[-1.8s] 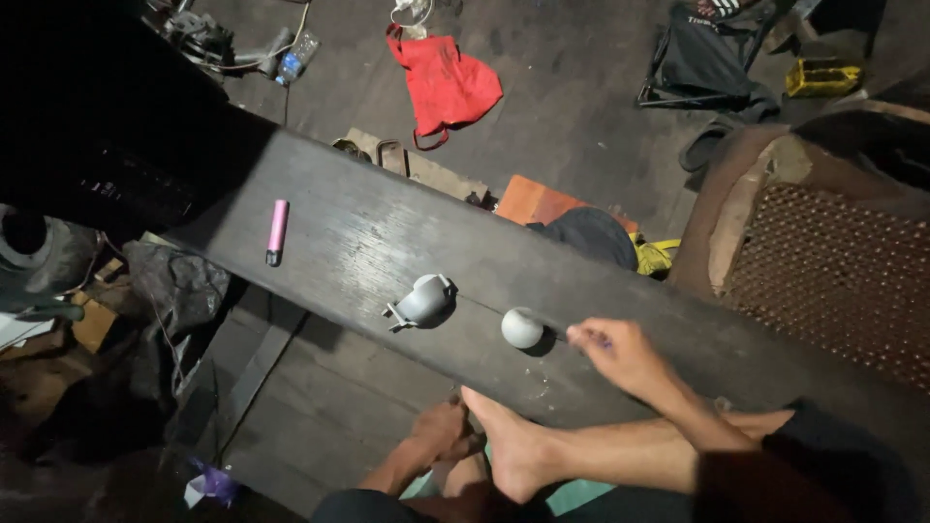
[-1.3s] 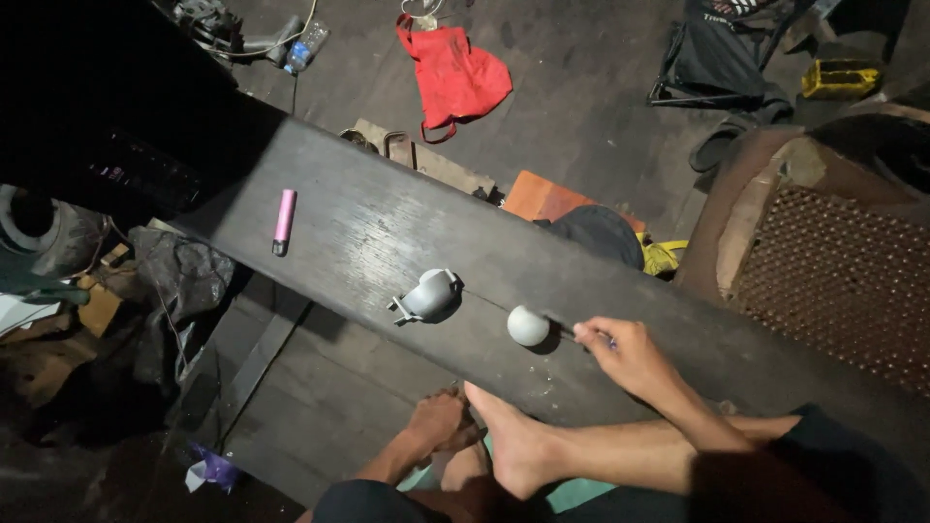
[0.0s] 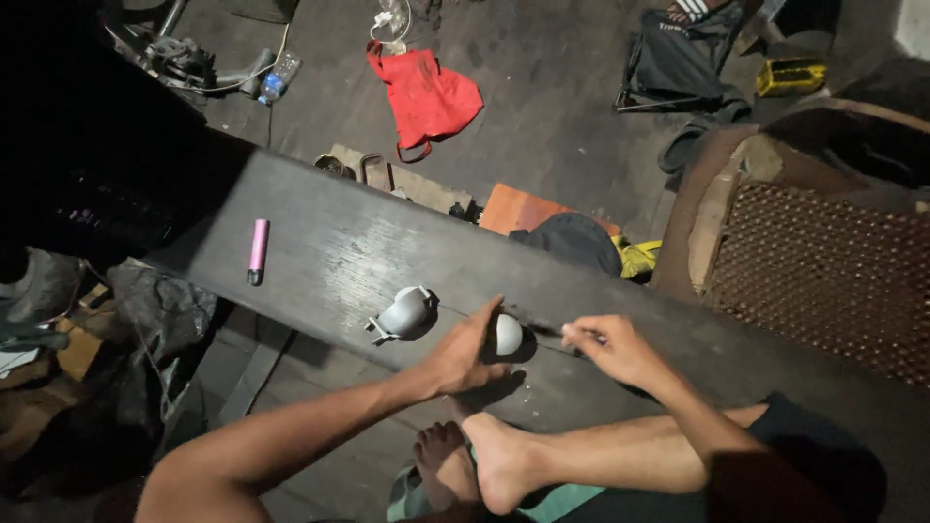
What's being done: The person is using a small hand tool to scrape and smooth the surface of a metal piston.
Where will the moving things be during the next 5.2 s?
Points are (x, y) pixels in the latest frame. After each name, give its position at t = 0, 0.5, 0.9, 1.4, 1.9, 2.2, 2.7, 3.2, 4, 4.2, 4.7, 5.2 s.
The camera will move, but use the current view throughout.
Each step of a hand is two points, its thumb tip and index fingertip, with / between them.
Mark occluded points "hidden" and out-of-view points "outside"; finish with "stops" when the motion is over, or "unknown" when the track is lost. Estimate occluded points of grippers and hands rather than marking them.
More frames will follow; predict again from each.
small metal scraping blade: (549, 330) (530, 325) (539, 336) (529, 348) (525, 352) (527, 353) (531, 339) (539, 340) (534, 328) (536, 326) (538, 323) (536, 332)
left hand: (504, 372)/(500, 294) (496, 373)/(490, 306) (491, 375)/(489, 324) stops
right hand: (571, 331)/(569, 343) (558, 325)/(562, 337) (565, 339)/(567, 351) (558, 348)/(556, 363) (553, 352)/(554, 368) (550, 351)/(550, 367) (552, 349)/(554, 361) (559, 342)/(556, 357) (560, 330)/(570, 363) (562, 330)/(573, 362) (564, 327)/(578, 359) (562, 335)/(580, 366)

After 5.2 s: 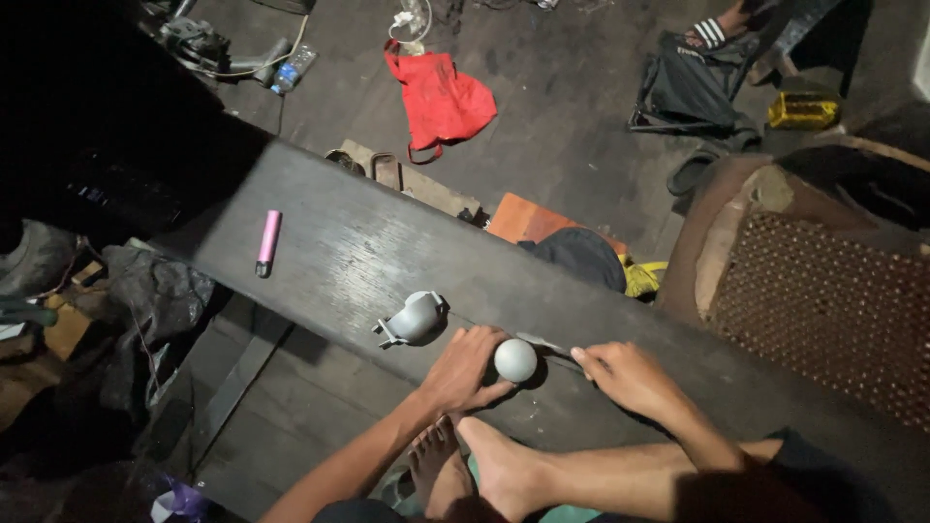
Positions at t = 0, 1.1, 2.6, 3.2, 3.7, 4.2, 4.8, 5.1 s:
small metal scraping blade: (554, 347) (557, 338) (525, 369) (543, 352) (538, 359) (544, 347) (550, 332) (549, 336)
right hand: (580, 353)/(597, 385) (581, 342)/(597, 379) (562, 376)/(565, 398) (566, 373)/(565, 392) (564, 373)/(570, 397) (572, 355)/(583, 388) (575, 343)/(587, 379) (575, 345)/(587, 381)

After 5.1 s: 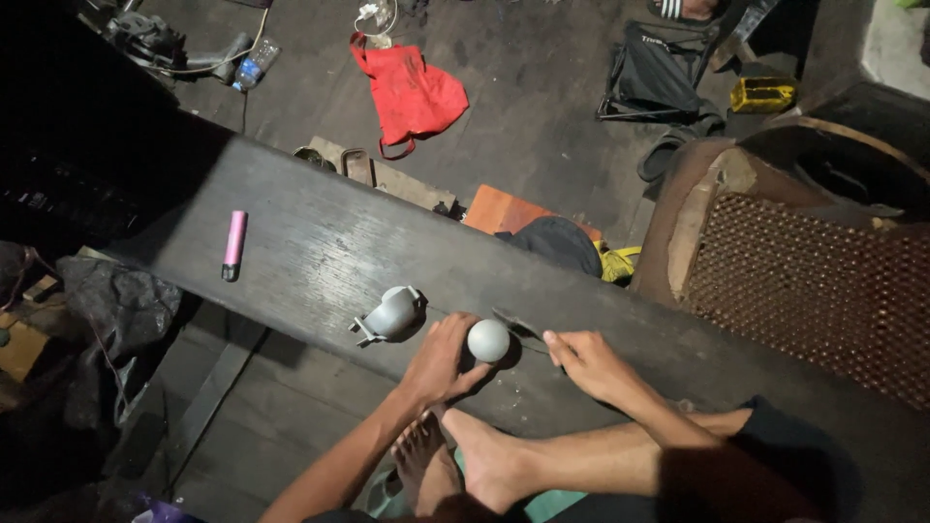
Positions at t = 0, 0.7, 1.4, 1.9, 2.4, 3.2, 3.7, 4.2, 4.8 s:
left hand: (491, 365)/(481, 321) (492, 363)/(481, 319) (491, 361)/(479, 316) (488, 365)/(477, 319) (488, 364)/(477, 318) (489, 365)/(477, 319) (488, 365)/(477, 320) (488, 364)/(476, 317) (510, 353)/(505, 303)

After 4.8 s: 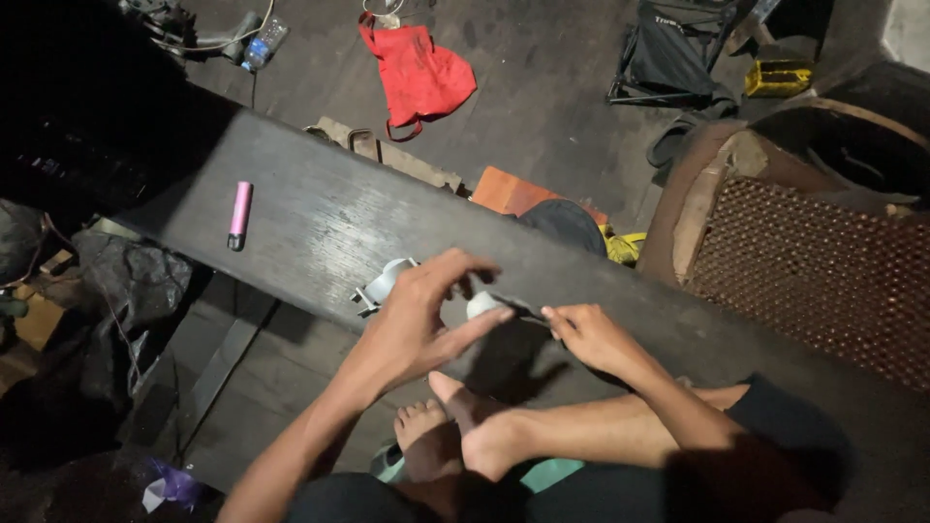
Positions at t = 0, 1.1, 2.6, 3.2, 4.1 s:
left hand: (504, 323)/(500, 275) outside/(771, 445) (491, 341)/(481, 293) (488, 342)/(478, 296) (485, 342)/(474, 297)

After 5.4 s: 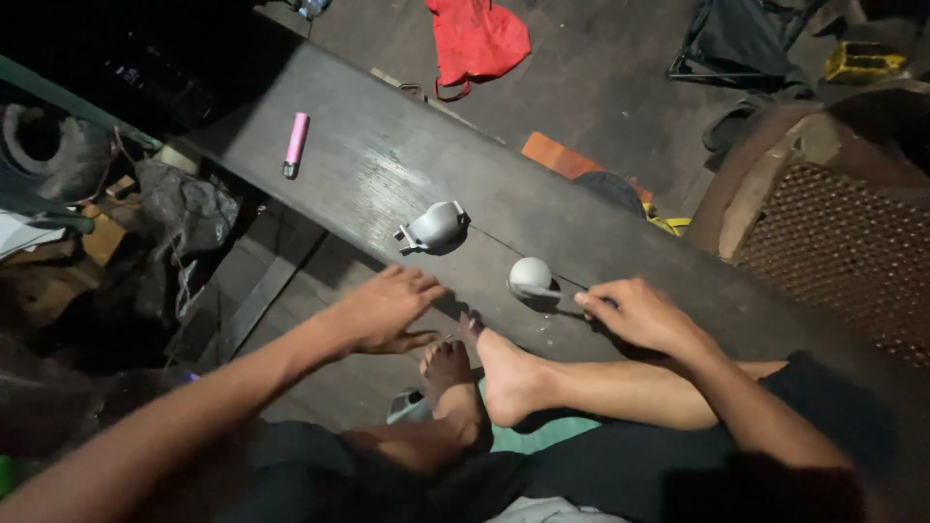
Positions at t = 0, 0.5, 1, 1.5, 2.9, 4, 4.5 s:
small metal scraping blade: (555, 295) (557, 287) (559, 285) (541, 295) (549, 282) (547, 278) (539, 289)
left hand: (438, 336)/(448, 290) (522, 320)/(500, 257) (541, 301)/(519, 261) (524, 306)/(508, 260) (538, 298)/(503, 265) (549, 295)/(507, 260) (542, 302)/(507, 260)
right hand: (587, 295)/(593, 316) (586, 290)/(588, 310) (588, 285)/(592, 301) (576, 297)/(586, 315) (573, 289)/(577, 309) (574, 285)/(578, 297) (572, 290)/(576, 307)

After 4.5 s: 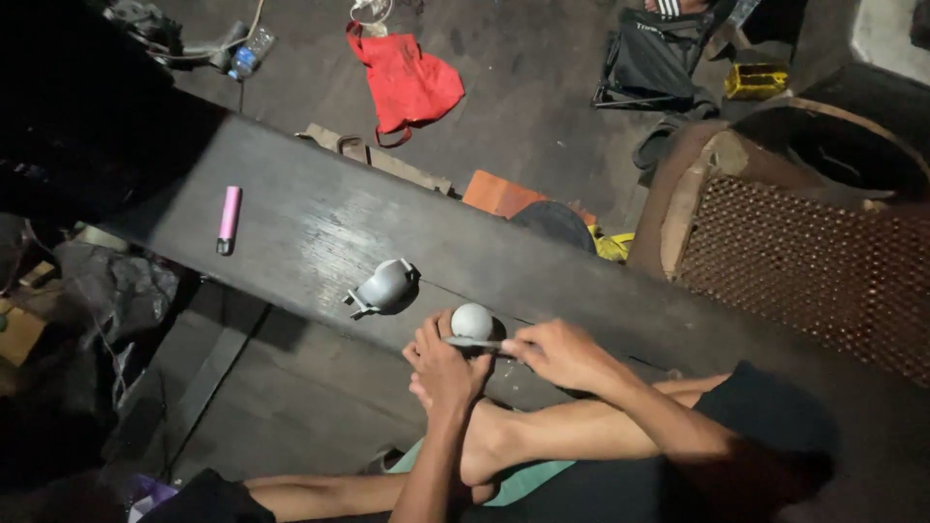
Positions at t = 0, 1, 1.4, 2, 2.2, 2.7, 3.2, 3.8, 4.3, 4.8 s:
small metal scraping blade: (484, 344) (494, 322) (479, 346) (493, 318) (484, 335) (483, 342) (486, 334) (489, 319) stops

